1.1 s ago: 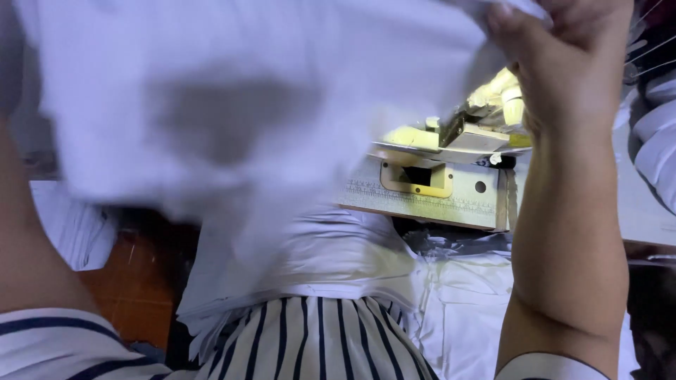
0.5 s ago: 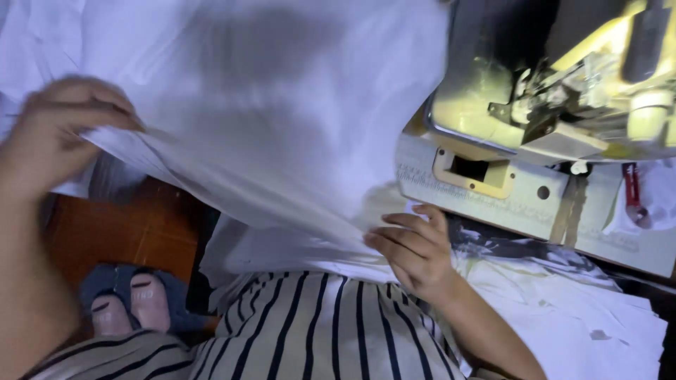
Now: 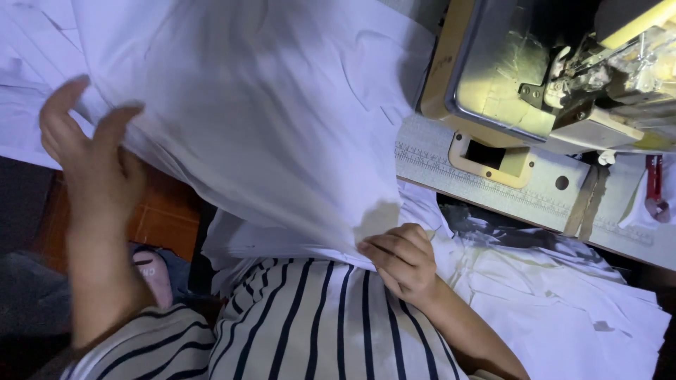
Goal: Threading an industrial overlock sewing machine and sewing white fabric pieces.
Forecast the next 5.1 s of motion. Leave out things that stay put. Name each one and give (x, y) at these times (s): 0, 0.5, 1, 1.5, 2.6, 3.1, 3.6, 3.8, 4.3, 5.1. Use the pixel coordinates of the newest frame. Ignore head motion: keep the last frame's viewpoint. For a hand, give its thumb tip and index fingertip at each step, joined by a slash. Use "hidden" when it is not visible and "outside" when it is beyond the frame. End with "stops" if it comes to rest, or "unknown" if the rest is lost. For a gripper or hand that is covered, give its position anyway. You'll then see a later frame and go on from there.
white fabric garment piece: (259, 116) (248, 67) (296, 107) (286, 56) (289, 82) (293, 86) (299, 89) (298, 92) (302, 88) (303, 89)
left hand: (112, 162)/(147, 120) (411, 48)/(425, 6) (421, 65)/(429, 47) (540, 99)/(573, 65) (553, 151)/(551, 111) (524, 148)/(553, 107) (509, 159)/(508, 172) (500, 167)/(497, 174) (511, 175)/(504, 188) (552, 163)/(557, 119)
right hand: (368, 252)/(359, 247) (326, 262)/(321, 260) (407, 175)/(434, 143) (480, 164)/(484, 162) (481, 188)/(478, 188) (508, 169)/(516, 168) (502, 184)/(523, 157) (492, 184)/(525, 156) (502, 189)/(540, 159) (525, 181)/(511, 174)

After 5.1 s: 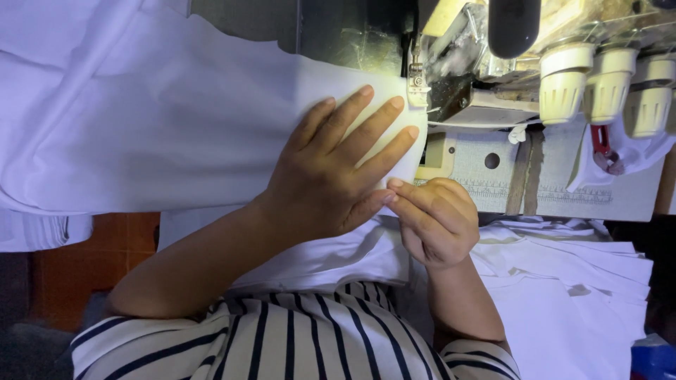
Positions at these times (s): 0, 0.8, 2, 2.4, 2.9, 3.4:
white fabric garment piece: (190, 121) (191, 111) (159, 119) (93, 105) (75, 116) (75, 116)
left hand: (396, 197)/(410, 131) (372, 155)/(391, 143) (331, 217)/(337, 215) (114, 90)/(151, 56) (416, 39)/outside outside
right hand: (400, 204)/(386, 197) (414, 167)/(402, 163) (344, 205)/(344, 182) (427, 178)/(427, 180) (508, 170)/(506, 172) (635, 125)/(656, 121)

